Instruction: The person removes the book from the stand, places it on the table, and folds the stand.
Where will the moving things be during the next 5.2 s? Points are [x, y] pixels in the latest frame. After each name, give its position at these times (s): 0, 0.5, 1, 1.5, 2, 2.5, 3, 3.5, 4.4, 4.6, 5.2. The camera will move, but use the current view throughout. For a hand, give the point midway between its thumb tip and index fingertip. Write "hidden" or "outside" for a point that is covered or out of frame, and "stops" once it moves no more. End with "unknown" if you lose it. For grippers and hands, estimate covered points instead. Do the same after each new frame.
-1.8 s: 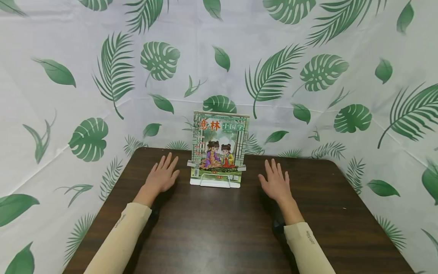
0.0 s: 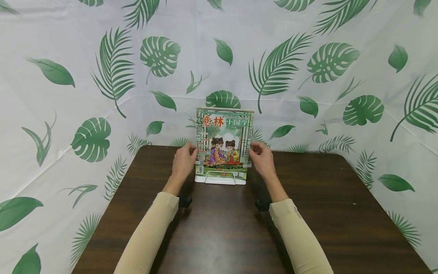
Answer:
green illustrated magazine: [223, 143] [223, 143] [223, 143] [222, 143] [222, 142] [223, 140] [224, 136] [226, 131] [230, 123] [232, 121] [245, 120]
left hand: [199, 150] [200, 149] [199, 149] [199, 148] [199, 146] [199, 143] [199, 138] [200, 134] [204, 125] [205, 123] [217, 120]
right hand: [251, 147] [251, 148] [250, 148] [250, 148] [251, 146] [251, 143] [252, 140] [254, 136] [258, 129] [259, 127] [274, 126]

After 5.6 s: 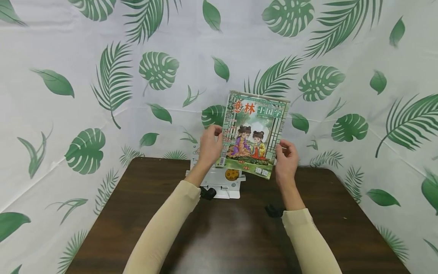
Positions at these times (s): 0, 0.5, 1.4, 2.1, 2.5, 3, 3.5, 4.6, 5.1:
green illustrated magazine: [253, 135] [267, 144] [282, 158] [282, 171] [283, 181] [280, 186] [279, 190] [277, 193] [276, 192]
left hand: [225, 132] [242, 136] [259, 147] [262, 159] [266, 167] [268, 174] [266, 181] [263, 185] [266, 190]
right hand: [279, 142] [294, 148] [311, 164] [312, 176] [312, 185] [308, 187] [304, 188] [305, 191] [301, 194]

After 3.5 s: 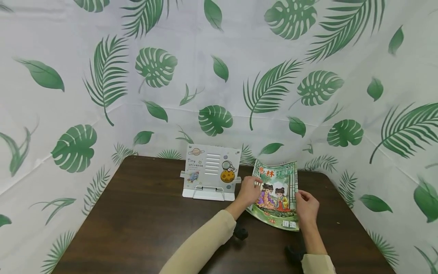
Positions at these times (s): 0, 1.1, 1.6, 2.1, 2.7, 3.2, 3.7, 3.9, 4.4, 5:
left hand: [262, 184] [259, 188] [262, 192] [260, 183] [232, 155] [210, 144] [189, 144] [188, 146] [192, 152] [193, 153]
right hand: [299, 192] [300, 194] [296, 198] [292, 188] [273, 168] [266, 162] [254, 164] [250, 165] [242, 169] [240, 176]

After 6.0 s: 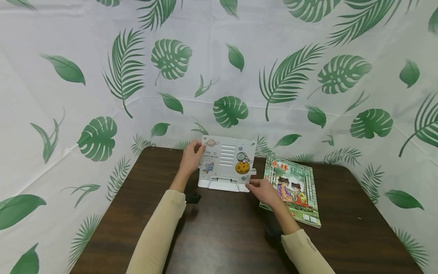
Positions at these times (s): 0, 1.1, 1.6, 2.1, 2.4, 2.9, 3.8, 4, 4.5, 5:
left hand: [207, 146] [208, 147] [207, 149] [207, 151] [207, 153] [207, 155] [208, 163] [208, 165] [210, 169] [214, 172]
right hand: [249, 183] [246, 179] [246, 176] [246, 172] [246, 171] [246, 169] [240, 166] [239, 165] [239, 163] [238, 160]

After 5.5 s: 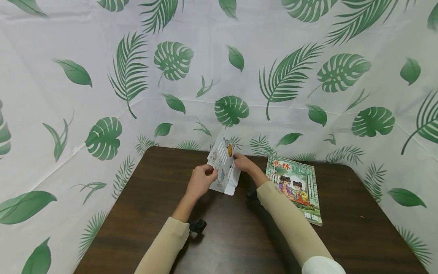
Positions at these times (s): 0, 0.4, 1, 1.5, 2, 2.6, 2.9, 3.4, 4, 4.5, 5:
left hand: [219, 172] [223, 173] [226, 172] [228, 171] [229, 171] [220, 164] [218, 162] [223, 162] stops
right hand: [237, 157] [236, 156] [232, 154] [229, 151] [230, 151] [235, 143] [231, 143] [223, 149] [222, 151] [222, 151] [227, 149]

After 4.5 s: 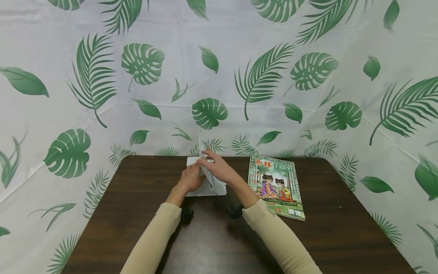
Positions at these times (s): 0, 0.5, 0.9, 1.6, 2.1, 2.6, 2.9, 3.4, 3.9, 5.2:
white folding book stand: [207, 173] [209, 174] [209, 174] [209, 174] [206, 173] [202, 168] [201, 164] [199, 168] [198, 171] [197, 172]
left hand: [207, 168] [207, 168] [208, 171] [208, 173] [205, 161] [197, 156] [190, 161] [180, 170] [173, 179] [173, 185]
right hand: [202, 155] [207, 153] [209, 153] [207, 154] [206, 155] [197, 160] [193, 170] [188, 181] [186, 189] [189, 186]

